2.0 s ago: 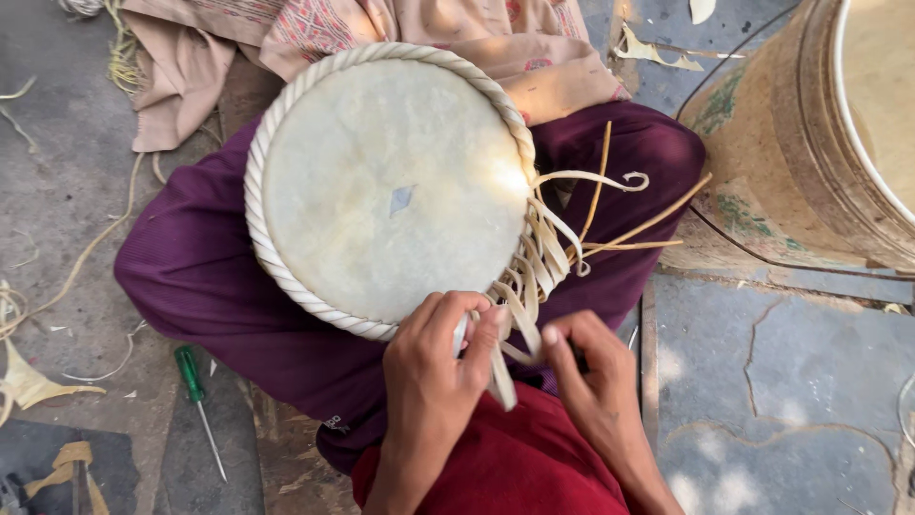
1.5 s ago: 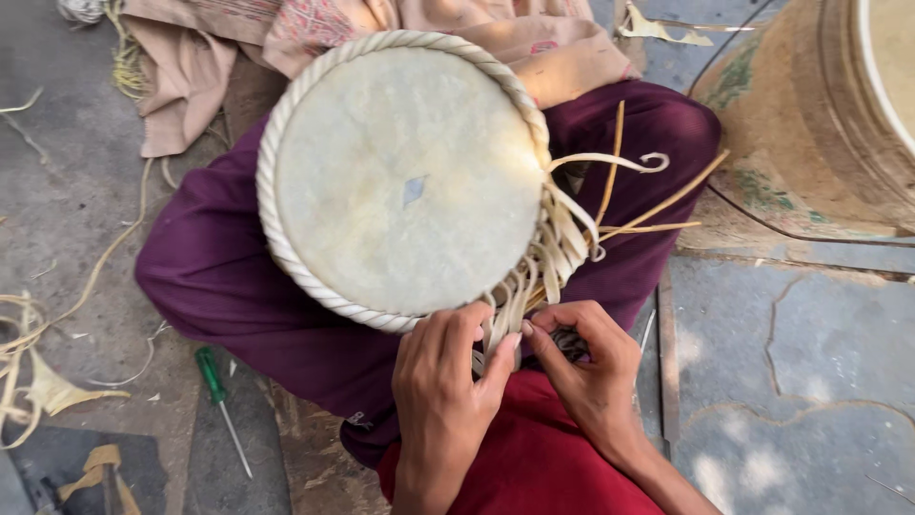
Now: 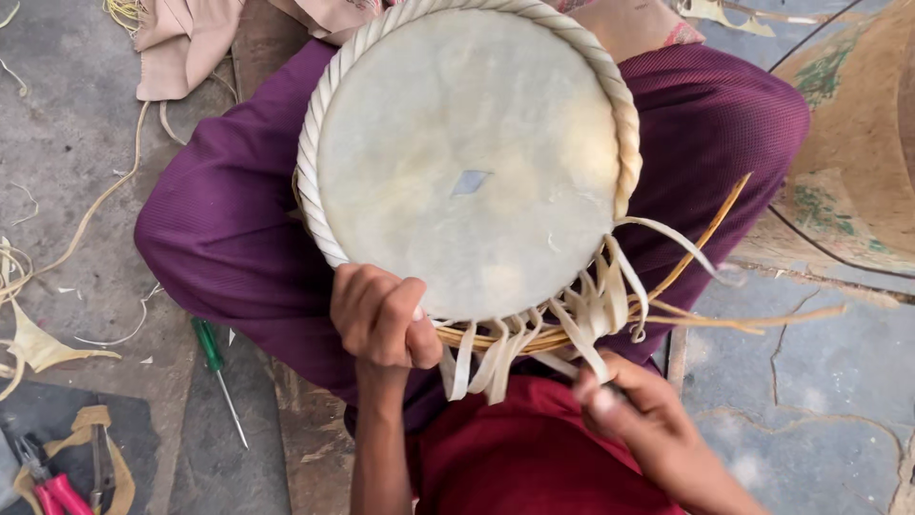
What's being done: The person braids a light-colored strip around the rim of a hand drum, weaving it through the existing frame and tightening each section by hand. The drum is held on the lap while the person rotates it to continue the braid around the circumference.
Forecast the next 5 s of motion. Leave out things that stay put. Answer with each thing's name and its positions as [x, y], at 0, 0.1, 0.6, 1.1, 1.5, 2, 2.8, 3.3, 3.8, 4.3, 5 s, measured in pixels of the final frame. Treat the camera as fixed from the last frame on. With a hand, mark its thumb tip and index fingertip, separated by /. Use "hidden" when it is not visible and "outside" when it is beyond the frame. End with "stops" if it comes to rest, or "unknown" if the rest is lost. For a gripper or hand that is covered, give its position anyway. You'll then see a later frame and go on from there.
round hide drum head with braided rim: [467, 160] [470, 160] [497, 167] [490, 169] [488, 171] [490, 164] [484, 169] [478, 167] [475, 172] [473, 165] [493, 172]
cream rawhide lacing strip: [583, 351] [567, 357] [534, 366] [619, 334] [603, 337] [595, 367] [645, 331] [613, 369] [600, 328] [535, 376] [550, 389]
small gray cloth-wrapped gripping tool: [612, 393] [619, 393] [652, 393] [682, 392] [606, 374] hidden hidden hidden hidden [658, 354] [502, 389]
left hand: [419, 309]/[426, 289] [408, 326]/[417, 305] [455, 386]/[444, 383] [459, 382]/[446, 366] [454, 342]/[471, 348] [449, 314]/[453, 312] [475, 343]/[448, 319] [444, 324]/[448, 319] [452, 339]/[445, 317] [506, 427]/[502, 422] [572, 501]/[541, 448]
right hand: [605, 381]/[599, 395] [564, 392]/[563, 369] [582, 381]/[575, 394] [704, 372]/[662, 366] [577, 380]/[592, 356] [580, 405]/[574, 395] [707, 347]/[714, 392] [640, 431]/[633, 420] [651, 368]/[660, 381] [619, 379]/[655, 356] [510, 399]/[498, 372]

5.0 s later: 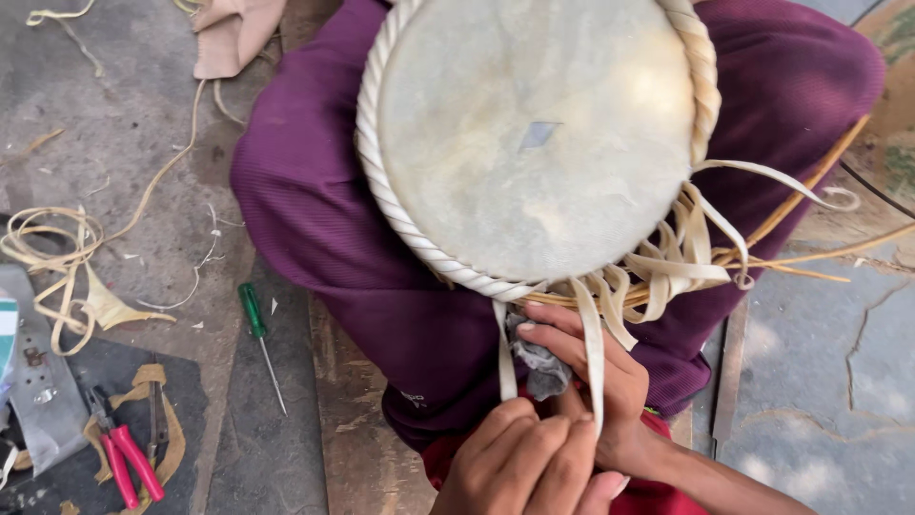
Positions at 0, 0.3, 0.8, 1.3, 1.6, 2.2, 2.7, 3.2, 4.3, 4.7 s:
round hide drum head with braided rim: [535, 126] [538, 123] [538, 124] [544, 147] [543, 156] [516, 126] [538, 106] [556, 140] [519, 126] [505, 130]
cream rawhide lacing strip: [592, 358] [619, 347] [593, 321] [629, 343] [640, 357] [568, 356] [591, 328] [607, 362] [604, 361] [567, 333]
small gray cloth-wrapped gripping tool: [539, 360] [523, 374] [563, 369] [540, 357] [525, 348] [498, 333] hidden hidden [619, 400] [698, 369]
left hand: [614, 478]/[581, 419] [636, 475]/[614, 413] [557, 374]/[552, 310] [614, 396]/[601, 384] [624, 438]/[612, 416] [408, 255]/[363, 195] [485, 339]/[505, 288] [590, 386]/[593, 379] [496, 311]/[500, 303] [417, 245]/[418, 261]
right hand: [547, 373]/[535, 342] [497, 361]/[491, 344] [546, 366]/[548, 382] [593, 397]/[580, 421] [609, 429]/[591, 446] [488, 411]/[508, 418] [549, 367]/[554, 393] [573, 415]/[559, 424] [656, 357]/[635, 355] [734, 336]/[693, 349]

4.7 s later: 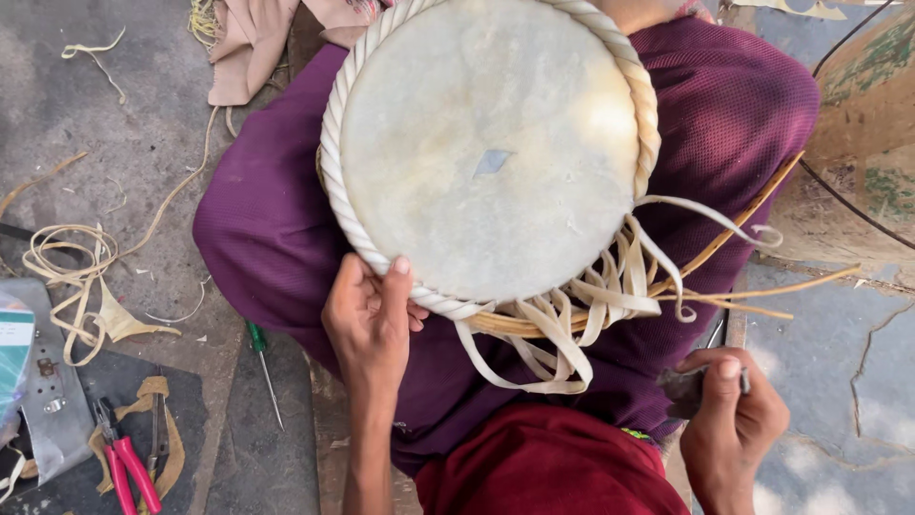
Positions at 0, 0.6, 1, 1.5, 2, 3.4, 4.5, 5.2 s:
round hide drum head with braided rim: [489, 150] [469, 158] [469, 155] [479, 153] [475, 146] [498, 150] [483, 151] [473, 158]
cream rawhide lacing strip: [558, 351] [525, 367] [512, 364] [530, 345] [501, 358] [511, 385] [637, 344] [659, 321]
small gray cloth-wrapped gripping tool: [689, 389] [645, 379] [613, 372] [594, 369] [576, 367] hidden [634, 359] [736, 409]
left hand: [404, 260]/[405, 276] [536, 360]/[510, 360] [539, 370]/[523, 355] [567, 348]/[530, 304] [479, 378]/[474, 348] [477, 463]/[462, 451] [450, 359]/[461, 344] [470, 299]/[468, 286]
right hand: [724, 356]/[685, 368] [553, 409]/[555, 384] [592, 354]/[598, 340] [544, 422]/[560, 417] [541, 356]/[550, 341] [607, 361]/[608, 360] [638, 399]/[620, 374] [714, 342]/[724, 396]

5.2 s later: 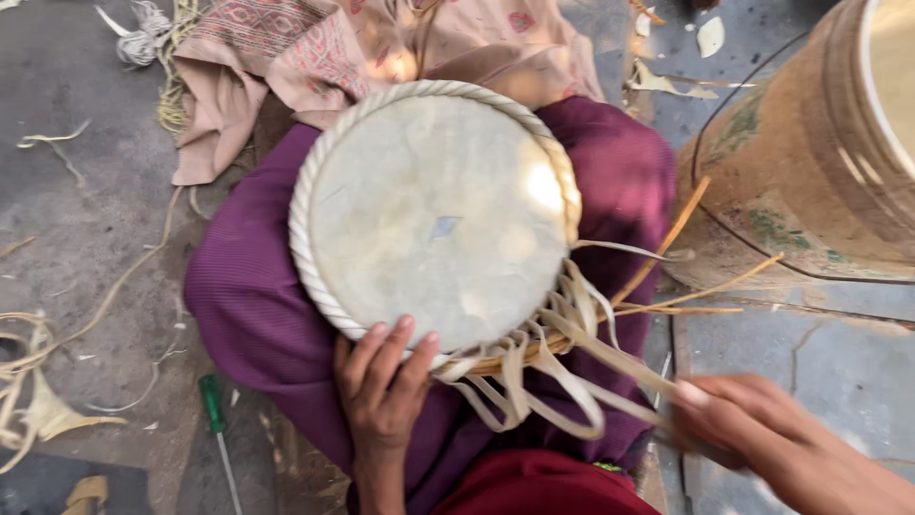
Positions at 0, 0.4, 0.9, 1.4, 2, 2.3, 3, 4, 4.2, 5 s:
round hide drum head with braided rim: [435, 225] [444, 213] [451, 216] [451, 219] [453, 231] [439, 238] [429, 225] [430, 218] [430, 222] [437, 230]
cream rawhide lacing strip: [615, 360] [627, 407] [613, 374] [597, 416] [539, 388] [539, 388] [535, 386] [543, 382] [556, 378] [569, 371]
small gray cloth-wrapped gripping tool: [693, 436] [634, 443] hidden hidden hidden [641, 371] hidden [610, 364] hidden hidden
left hand: [440, 357]/[437, 344] [448, 369]/[437, 343] [445, 358]/[448, 343] [443, 362]/[444, 347] [494, 399]/[498, 401] [485, 406]/[486, 412] [518, 421]/[515, 400] [492, 391]/[491, 377] [491, 407]/[490, 371] [482, 392]/[489, 386]
right hand: [664, 375]/[682, 426] [697, 502]/[681, 489] [714, 420]/[723, 469] [669, 459]/[710, 474] [732, 351]/[729, 344] [624, 397]/[611, 365] [636, 365]/[633, 368] [590, 342]/[578, 342] [603, 348]/[593, 336] [615, 320]/[615, 323]

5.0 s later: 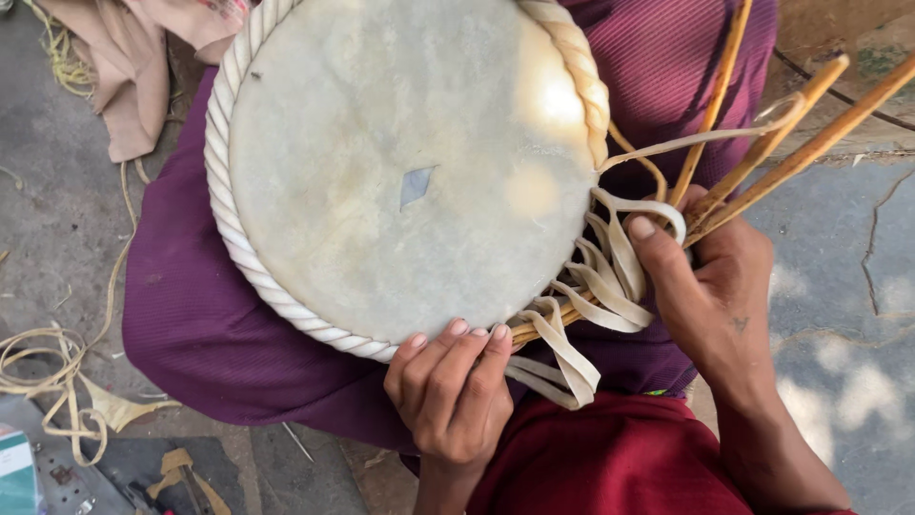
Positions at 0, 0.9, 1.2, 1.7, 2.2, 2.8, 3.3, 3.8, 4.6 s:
round hide drum head with braided rim: [407, 164] [401, 161] [397, 162] [417, 156] [415, 159] [409, 169] [417, 148] [431, 145] [450, 171]
cream rawhide lacing strip: [593, 308] [552, 347] [519, 393] [522, 423] [544, 436] [541, 442] [386, 456] [489, 343] [483, 354]
small gray cloth-wrapped gripping tool: hidden [641, 386] [591, 397] [602, 439] [543, 440] [452, 368] hidden hidden hidden
left hand: [499, 340]/[505, 337] [554, 358]/[532, 353] [516, 447]/[506, 435] outside/[499, 514] [572, 513]/[556, 492] [576, 484]/[579, 446] [269, 363]/[312, 298] [365, 315]/[390, 300] [366, 345]/[393, 334]
right hand: [645, 234]/[645, 233] [625, 394]/[614, 343] [556, 415]/[553, 386] [569, 396]/[566, 400] [603, 462]/[565, 457] [490, 391]/[472, 374] [425, 410]/[405, 415] [552, 353]/[533, 405] [557, 319]/[594, 374]

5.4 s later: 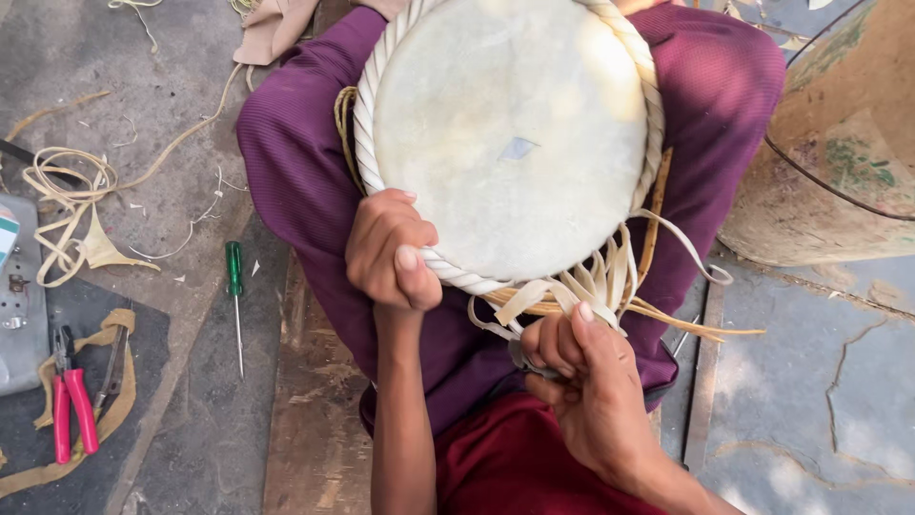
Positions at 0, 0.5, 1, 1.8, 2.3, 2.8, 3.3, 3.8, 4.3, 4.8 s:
round hide drum head with braided rim: [508, 132] [515, 133] [512, 144] [509, 122] [494, 70] [506, 103] [480, 102] [480, 100] [479, 105] [496, 115]
cream rawhide lacing strip: [550, 296] [522, 324] [508, 337] [523, 274] [604, 235] [547, 302] [452, 316] [555, 288] [466, 340] [456, 327]
small gray cloth-wrapped gripping tool: [532, 360] hidden hidden hidden [513, 226] [641, 371] [602, 391] [594, 378] [587, 364] [562, 347]
left hand: [408, 256]/[427, 243] [522, 383]/[548, 318] [517, 367]/[538, 370] [407, 272]/[399, 257] [413, 212]/[398, 204] [444, 311]/[438, 312] [493, 376]/[467, 317] [553, 309]/[545, 278] [473, 419]/[474, 393] [428, 362]/[434, 327]
right hand: [587, 307]/[585, 368] [554, 360]/[566, 393] [544, 381]/[524, 416] [574, 314]/[555, 370] [562, 270]/[503, 270] [623, 351]/[640, 340] [575, 356]/[601, 332] [586, 356]/[595, 336] [557, 329]/[575, 296] [526, 327]/[544, 312]

